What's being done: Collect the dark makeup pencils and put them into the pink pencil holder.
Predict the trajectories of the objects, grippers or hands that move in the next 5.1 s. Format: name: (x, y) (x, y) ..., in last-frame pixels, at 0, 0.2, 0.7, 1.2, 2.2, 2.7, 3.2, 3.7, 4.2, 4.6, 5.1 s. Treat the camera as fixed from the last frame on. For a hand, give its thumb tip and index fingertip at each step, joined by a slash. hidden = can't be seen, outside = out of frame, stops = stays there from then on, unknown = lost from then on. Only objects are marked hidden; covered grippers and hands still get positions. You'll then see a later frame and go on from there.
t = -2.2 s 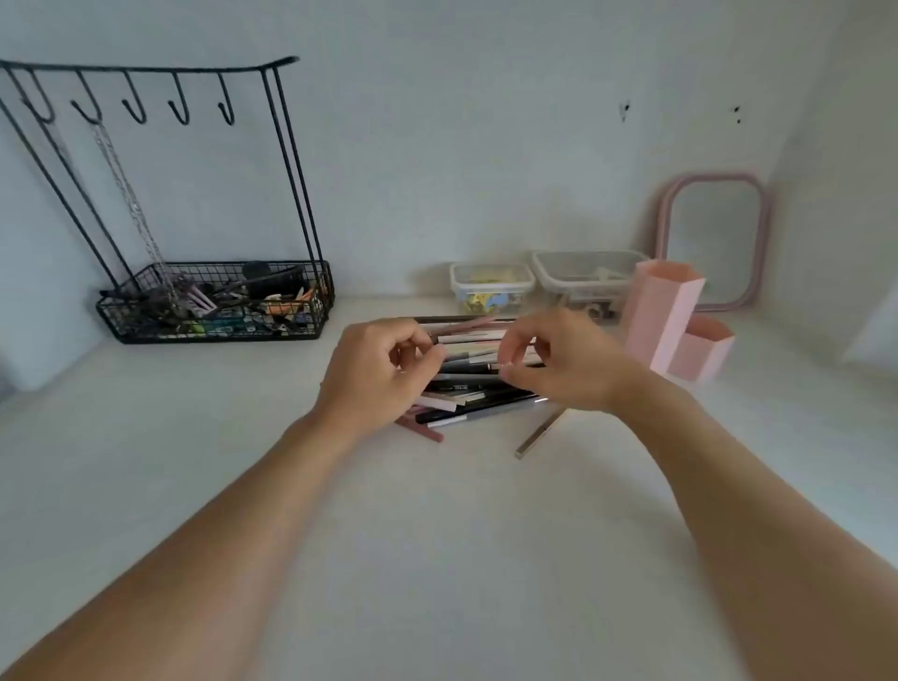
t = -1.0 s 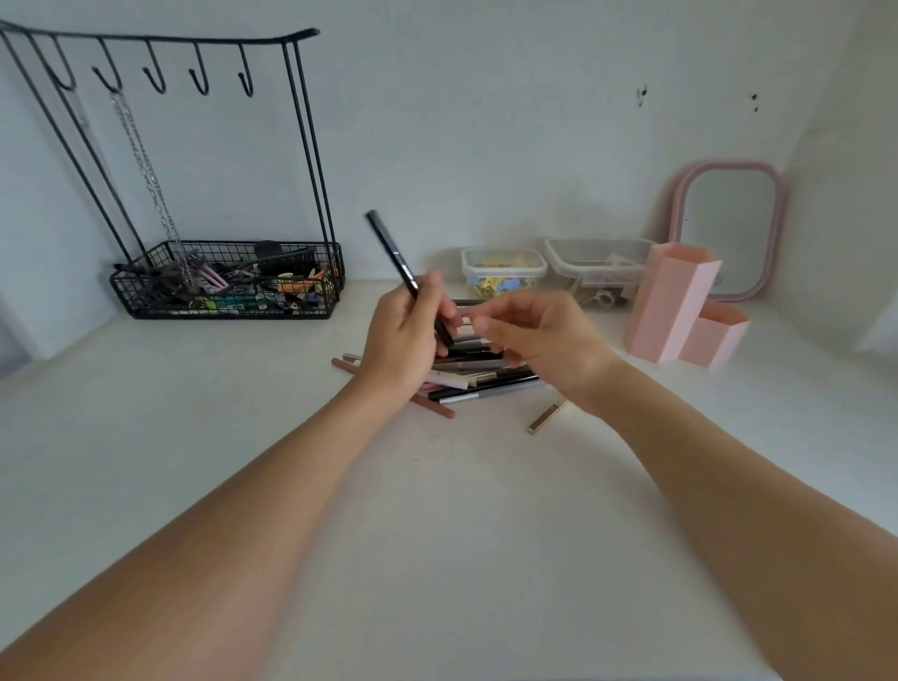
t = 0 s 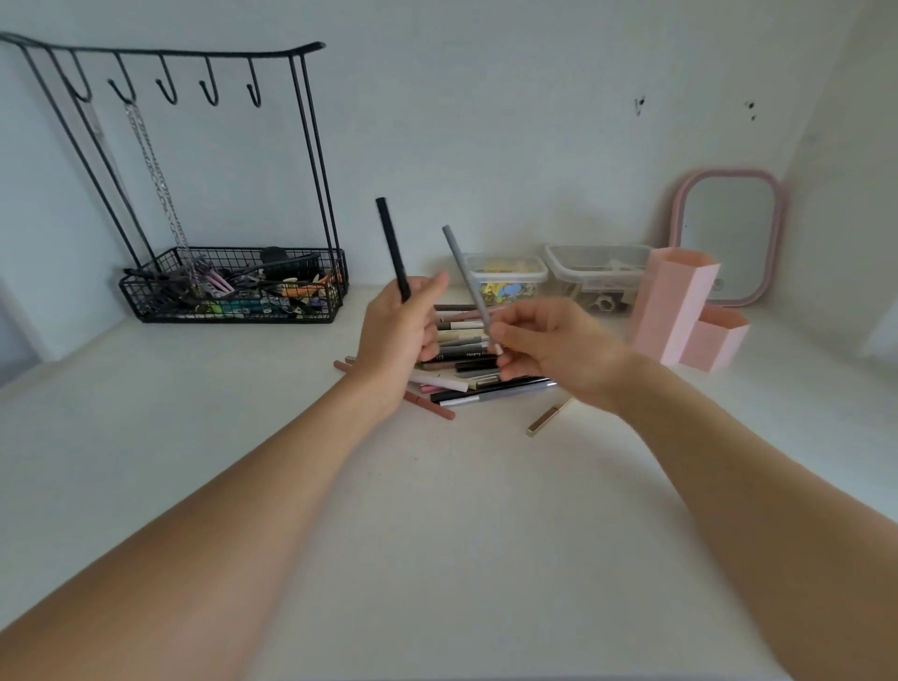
black makeup pencil: (397, 267) (438, 268) (385, 263) (381, 262) (435, 284) (383, 261) (405, 268) (402, 271) (446, 281) (455, 285) (406, 265)
gray makeup pencil: (473, 288) (449, 278) (392, 273) (388, 268) hidden hidden (401, 272) (427, 276) (457, 281) (430, 275) (399, 268)
thick white makeup pencil: (431, 381) (428, 380) (423, 378) (455, 340) (452, 284) (394, 266) (414, 275) (414, 277) (466, 286) (466, 292) (419, 271)
black makeup pencil with white lettering: (485, 389) (485, 389) (485, 389) (485, 389) (485, 389) (485, 389) (495, 387) (493, 360) (489, 285) (477, 299) (421, 268)
left hand: (448, 276)/(439, 295) (475, 297)/(476, 312) (406, 272)/(402, 307) (404, 271)/(407, 308) (476, 292)/(485, 344) (439, 280)/(407, 314) (437, 281)/(427, 313) (443, 274)/(427, 315) (517, 336)/(496, 328) (502, 339)/(504, 355) (456, 282)/(427, 319)
right hand: (492, 335)/(485, 338) (454, 337)/(449, 346) (444, 386)/(457, 378) (497, 335)/(496, 339) (453, 364)/(479, 355) (510, 376)/(517, 366) (520, 393)/(522, 381) (521, 375)/(523, 359) (485, 311)/(482, 318) (468, 325)/(474, 330) (530, 385)/(524, 387)

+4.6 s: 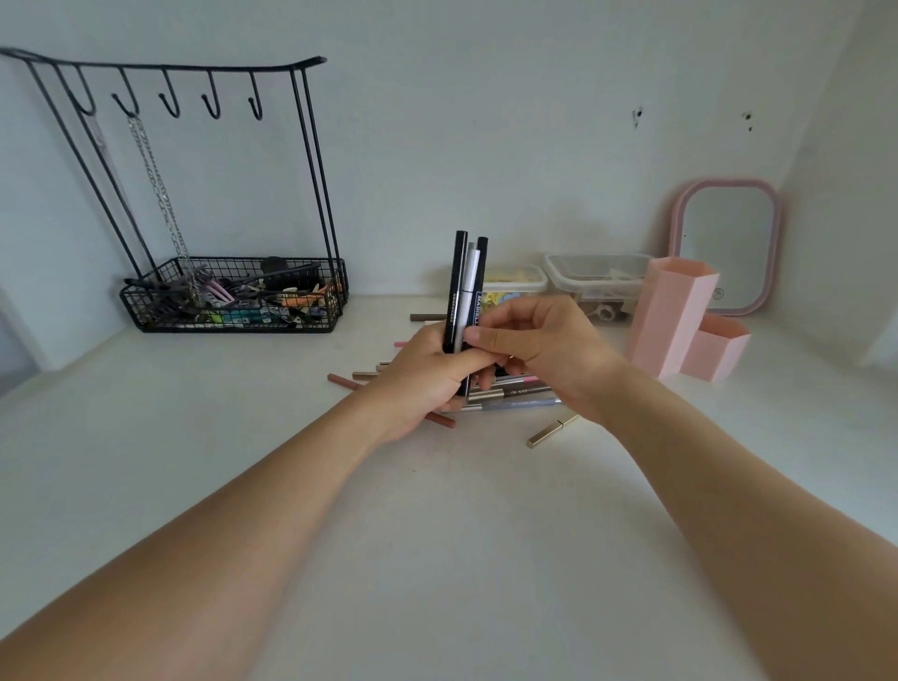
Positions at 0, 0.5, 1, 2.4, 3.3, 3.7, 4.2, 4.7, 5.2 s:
black makeup pencil: (453, 295) (405, 275) (392, 277) (418, 280) (410, 286) (440, 287) (451, 297) (381, 282) (366, 278)
gray makeup pencil: (429, 285) (397, 278) (385, 281) hidden hidden hidden hidden hidden hidden
thick white makeup pencil: (464, 302) (417, 281) (406, 281) (432, 285) (419, 291) (451, 294) (461, 304) (394, 289) (377, 282)
black makeup pencil with white lettering: (476, 309) (420, 278) (409, 278) (441, 288) (434, 287) (464, 290) (472, 297) (405, 282) (386, 275)
slim silver makeup pencil: (509, 404) (512, 405) (514, 373) (439, 280) (429, 277) (462, 279) (465, 287) (390, 274) (372, 266)
brown makeup pencil with silver cap: (519, 392) (519, 392) (519, 392) (519, 392) (502, 308) (480, 303) (470, 315) hidden hidden
black makeup pencil with metallic cap: hidden hidden hidden (514, 365) (514, 365) (507, 365) (500, 365) (493, 364) (483, 323)
left hand: (501, 349)/(503, 365) (455, 292)/(425, 329) (443, 292)/(426, 328) (474, 309)/(467, 319) (469, 294)/(439, 339) (504, 307)/(487, 357) (508, 366)/(494, 362) (438, 290)/(427, 334) (422, 277)/(413, 320)
right hand: (466, 335)/(473, 340) (529, 395)/(523, 397) (531, 378)/(528, 381) (505, 332)/(514, 341) (503, 328)/(504, 328) (483, 320)/(483, 323) (467, 343)/(474, 342) (496, 364)/(494, 354) (521, 328)/(516, 326)

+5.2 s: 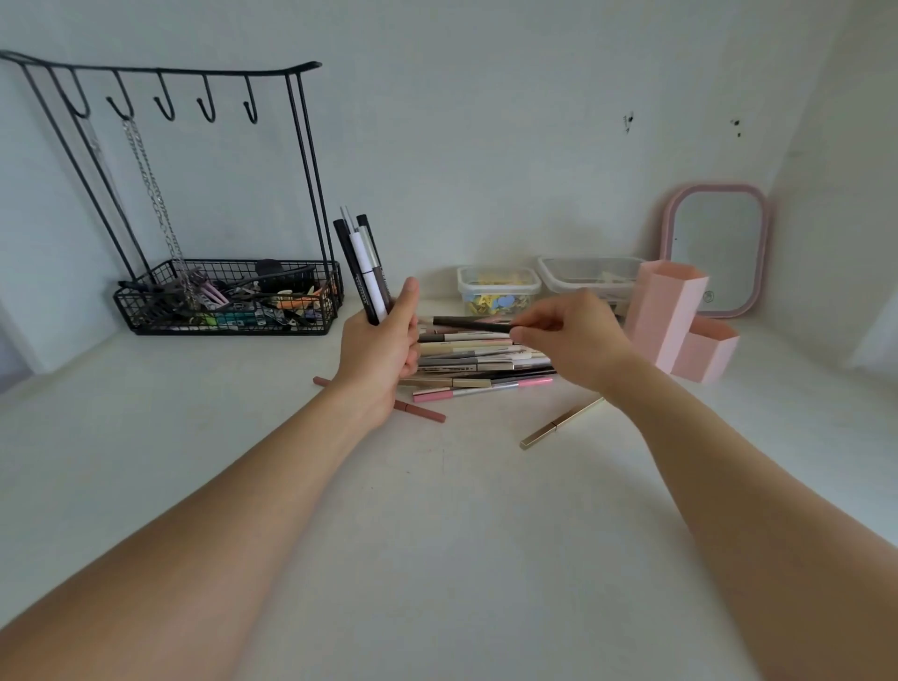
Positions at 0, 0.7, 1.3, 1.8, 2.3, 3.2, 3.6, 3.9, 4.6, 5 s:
black makeup pencil: (361, 281) (397, 281) (367, 282) (375, 287) (395, 284) (382, 280) (381, 280) (383, 285) (385, 278) (401, 281)
thick white makeup pencil: (372, 285) (408, 286) (383, 289) (386, 292) (404, 291) (395, 287) (395, 290) (394, 294) (397, 288) (414, 292)
black makeup pencil with white lettering: (380, 278) (418, 277) (394, 281) (398, 285) (414, 283) hidden hidden hidden hidden hidden
slim silver makeup pencil: (366, 270) (405, 265) hidden hidden hidden hidden hidden hidden hidden hidden
brown makeup pencil with silver cap: hidden hidden (403, 284) (408, 291) (424, 287) hidden hidden hidden hidden hidden
black makeup pencil with metallic cap: (477, 326) (429, 288) (390, 291) (394, 296) (416, 291) hidden hidden hidden hidden hidden
pink and silver makeup pencil: (483, 389) (483, 389) (483, 389) (494, 397) (489, 270) (413, 296) (410, 281) (402, 290) (404, 276) (427, 277)
slim gray makeup pencil with silver cap: hidden hidden hidden hidden hidden (481, 385) (477, 387) (497, 393) (478, 300) (441, 309)
left hand: (416, 280)/(408, 323) (471, 309)/(447, 330) (433, 294)/(423, 319) (436, 295)/(430, 324) (463, 282)/(436, 336) (430, 292)/(428, 313) (448, 300)/(426, 315) (438, 299)/(429, 326) (455, 286)/(439, 317) (480, 311)/(466, 329)
right hand: (514, 330)/(510, 328) (447, 367)/(448, 369) (516, 377)/(513, 371) (531, 396)/(527, 392) (493, 319)/(488, 324) (509, 362)/(502, 359) (511, 387)/(506, 382) (521, 387)/(524, 384) (487, 331)/(484, 339) (453, 340)/(450, 338)

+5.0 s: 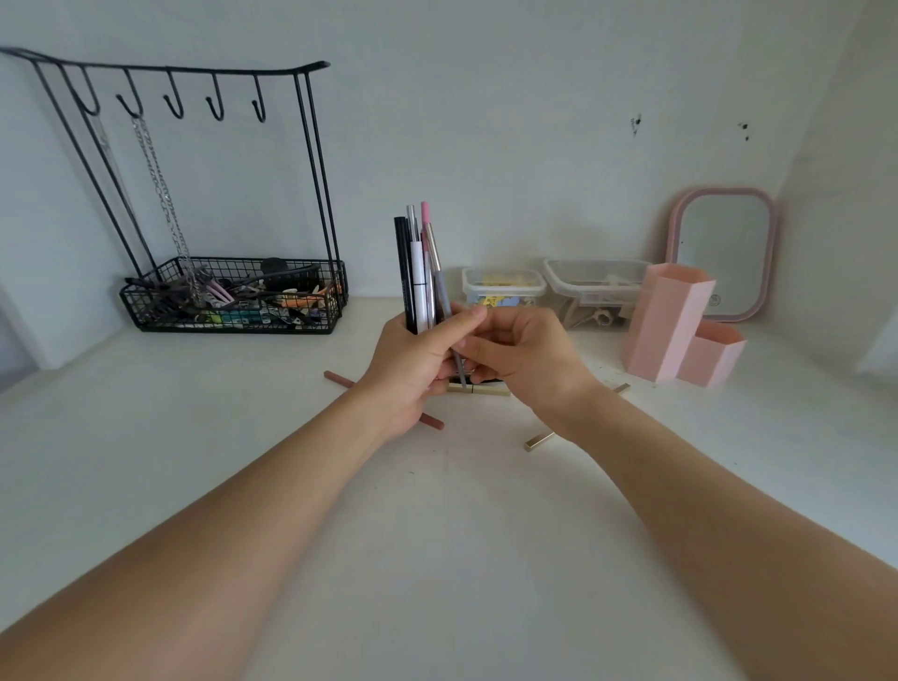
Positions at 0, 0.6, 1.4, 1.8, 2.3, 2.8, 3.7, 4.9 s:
black makeup pencil: (407, 281) (388, 285) (388, 275) (419, 281) (436, 290) (389, 280) (370, 276) (377, 277)
thick white makeup pencil: (420, 292) (401, 294) (400, 285) (433, 294) (448, 306) (402, 291) (384, 286) (392, 287)
pink and silver makeup pencil: (434, 277) (412, 295) (402, 272) hidden hidden hidden hidden hidden
slim gray makeup pencil with silver cap: (446, 309) (419, 297) hidden hidden hidden hidden hidden hidden
slim black makeup pencil: (495, 376) (495, 376) (516, 348) (478, 300) (462, 310) (416, 294) (403, 278) (406, 279)
white printed makeup pencil with clear cap: hidden hidden (481, 371) (481, 371) (481, 371) (481, 371) (468, 280) (413, 273)
left hand: (485, 312)/(471, 330) (449, 300)/(443, 333) (439, 289)/(423, 317) (484, 299)/(465, 328) (512, 330)/(488, 341) (453, 306)/(434, 313) (453, 281)/(420, 310) (441, 294)/(428, 317)
right hand: (458, 341)/(455, 339) (504, 341)/(503, 340) (540, 360)/(535, 358) (478, 333)/(470, 331) (470, 348)/(465, 342) (516, 363)/(514, 347) (515, 326)/(517, 323) (516, 377)/(517, 372)

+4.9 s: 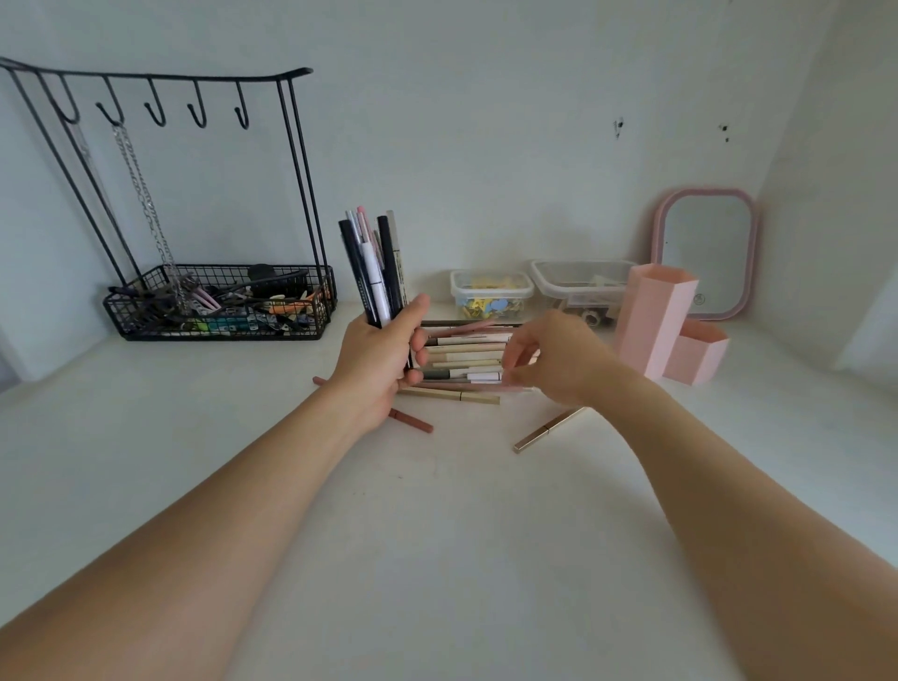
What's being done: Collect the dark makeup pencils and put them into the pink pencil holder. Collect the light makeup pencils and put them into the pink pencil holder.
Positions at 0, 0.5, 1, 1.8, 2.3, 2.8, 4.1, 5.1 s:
black makeup pencil: (363, 282) (370, 283) (394, 284) hidden hidden hidden hidden hidden
thick white makeup pencil: (379, 292) (384, 294) (408, 298) hidden hidden hidden hidden hidden
slim black makeup pencil: (393, 284) (395, 284) (420, 287) hidden hidden hidden hidden hidden
rose gold makeup pencil: (474, 386) (471, 383) (455, 298) hidden hidden hidden hidden hidden
bunch of mostly dark makeup pencils: hidden hidden hidden (504, 316) (650, 313) (763, 332) (736, 288) (726, 289)
pink pencil holder: (665, 326) (665, 326) (665, 326) (665, 326) (665, 326) (673, 328) (677, 341) (679, 341)
left hand: (428, 298)/(416, 321) (435, 295)/(415, 319) (479, 307)/(452, 336) (491, 371)/(511, 344) (534, 389)/(519, 349) (526, 386)/(521, 369) (514, 381)/(513, 369) (432, 344)/(438, 339)
right hand: (505, 379)/(506, 374) (514, 386)/(504, 380) (458, 353)/(455, 351) (439, 323)/(438, 334) (586, 282)/(603, 325) (699, 324)/(708, 337) (693, 272)/(692, 290) (516, 377)/(510, 369)

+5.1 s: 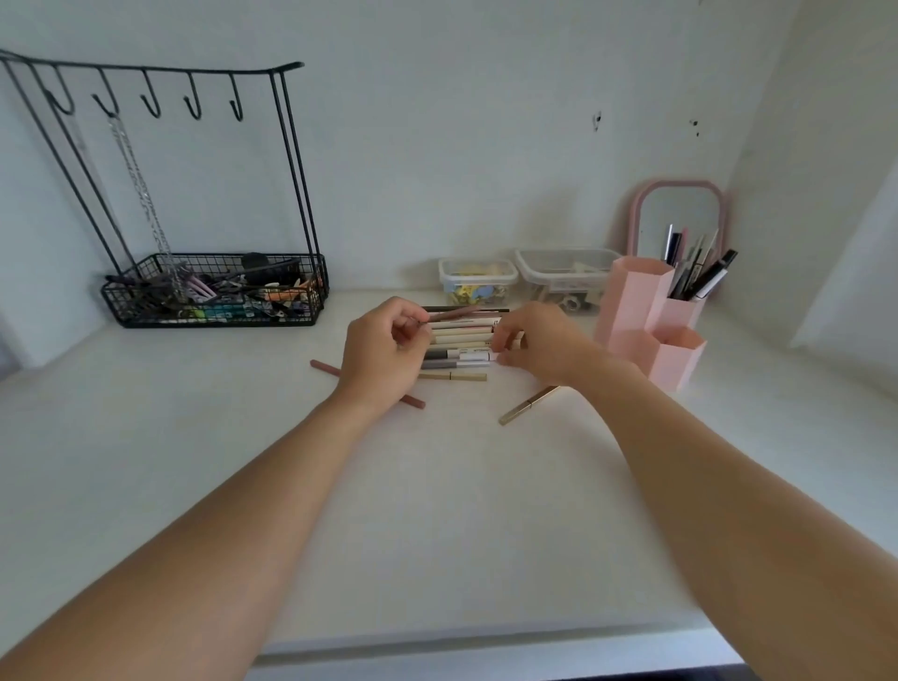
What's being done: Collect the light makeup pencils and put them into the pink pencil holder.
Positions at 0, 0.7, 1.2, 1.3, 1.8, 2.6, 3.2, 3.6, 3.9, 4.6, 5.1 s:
white makeup pencil: (505, 357) (469, 288) (402, 280) (397, 282) (394, 286) (419, 288) (391, 281) (384, 287) (394, 289) (403, 296) (373, 289)
cream makeup pencil: hidden hidden (471, 345) (471, 345) (473, 346) (432, 271) (394, 271) (389, 278) (401, 279) (408, 282) (376, 279)
white makeup pencil with gray cap: hidden hidden (465, 357) (465, 357) (465, 357) (465, 357) (465, 357) (466, 355) (448, 279) (419, 289) (381, 283)
left hand: (422, 328)/(429, 322) (475, 319)/(476, 297) (420, 288)/(419, 314) (415, 289)/(407, 316) (413, 291)/(406, 320) (425, 274)/(455, 273) (410, 290)/(421, 301) (408, 285)/(400, 315) (436, 272)/(413, 316) (433, 284)/(431, 326) (397, 288)/(416, 298)
right hand: (501, 358)/(496, 351) (477, 285)/(468, 294) (534, 323)/(523, 319) (533, 327)/(522, 322) (517, 347)/(510, 339) (458, 323)/(449, 326) (494, 354)/(495, 338) (509, 357)/(507, 353) (476, 326)/(471, 328) (440, 338)/(441, 336) (466, 370)/(466, 371)

